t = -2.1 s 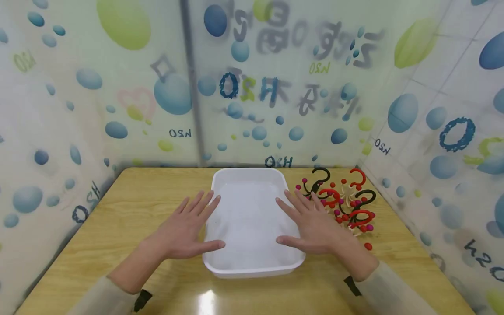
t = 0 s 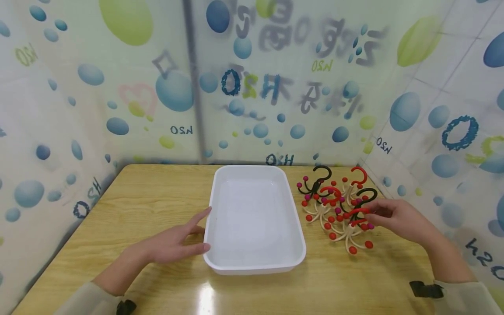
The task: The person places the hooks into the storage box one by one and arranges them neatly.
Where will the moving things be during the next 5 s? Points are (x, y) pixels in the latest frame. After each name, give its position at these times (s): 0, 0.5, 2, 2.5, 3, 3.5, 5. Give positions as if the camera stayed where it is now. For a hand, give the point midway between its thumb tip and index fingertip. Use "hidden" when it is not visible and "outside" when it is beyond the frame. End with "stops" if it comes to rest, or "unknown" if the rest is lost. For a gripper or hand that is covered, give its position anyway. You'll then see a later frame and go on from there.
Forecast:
cream multi-arm hook with red top: (350, 227) (351, 225) (279, 194) (250, 187) (240, 187) stops
right hand: (359, 215) (358, 211) (280, 172) (248, 169) (237, 170) (237, 171) (324, 179)

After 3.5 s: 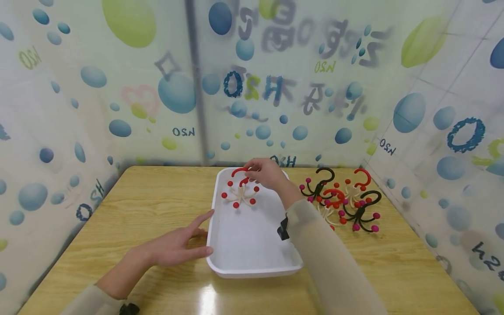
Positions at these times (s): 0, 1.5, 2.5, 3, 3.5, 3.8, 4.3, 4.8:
cream multi-arm hook with red top: (330, 207) (330, 207) (329, 212) (328, 212) (332, 209) (332, 208) (321, 199) (301, 188)
right hand: (240, 173) (328, 182) (331, 194) (333, 195) (333, 192) (333, 189) (323, 177) (302, 165)

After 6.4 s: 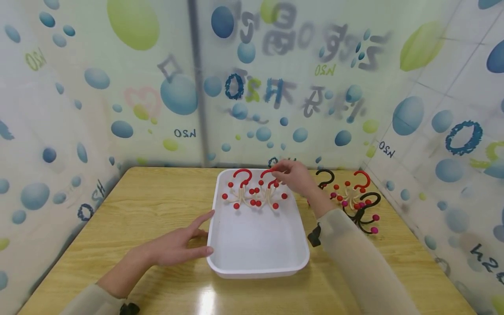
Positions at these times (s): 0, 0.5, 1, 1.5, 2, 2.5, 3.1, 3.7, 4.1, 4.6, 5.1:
right hand: (268, 173) (268, 174) (271, 173) (287, 174) (310, 182) (345, 185) (369, 190) (371, 196) stops

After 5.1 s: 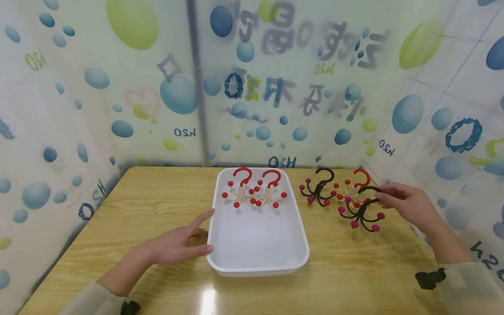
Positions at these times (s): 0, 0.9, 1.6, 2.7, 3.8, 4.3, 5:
black multi-arm hook with pink tips: (361, 209) (334, 198) (291, 193) (241, 209) stops
right hand: (372, 192) (346, 179) (297, 175) (243, 193) (239, 195) (240, 195) (271, 195)

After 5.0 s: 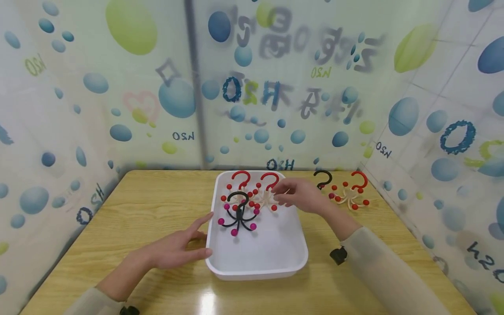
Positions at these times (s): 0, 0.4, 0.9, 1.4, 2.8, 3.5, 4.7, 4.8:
black multi-arm hook with pink tips: (319, 186) (319, 186) (319, 186) (319, 186) (318, 191) (317, 198) (272, 207) (271, 208)
right hand: (269, 197) (297, 195) (325, 193) (330, 182) (324, 177) (321, 178) (275, 188) (274, 190)

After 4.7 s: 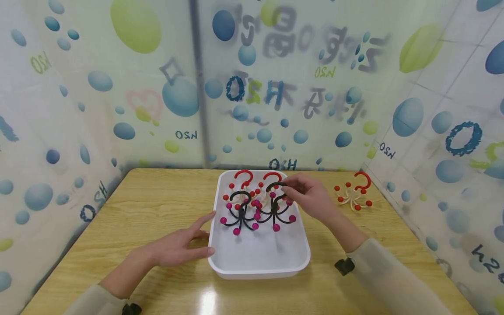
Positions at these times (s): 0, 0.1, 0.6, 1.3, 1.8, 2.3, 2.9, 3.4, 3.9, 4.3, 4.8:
right hand: (278, 188) (276, 189) (276, 193) (277, 195) (278, 195) (288, 193) (311, 198) (331, 198) (365, 178) (363, 177) (360, 179)

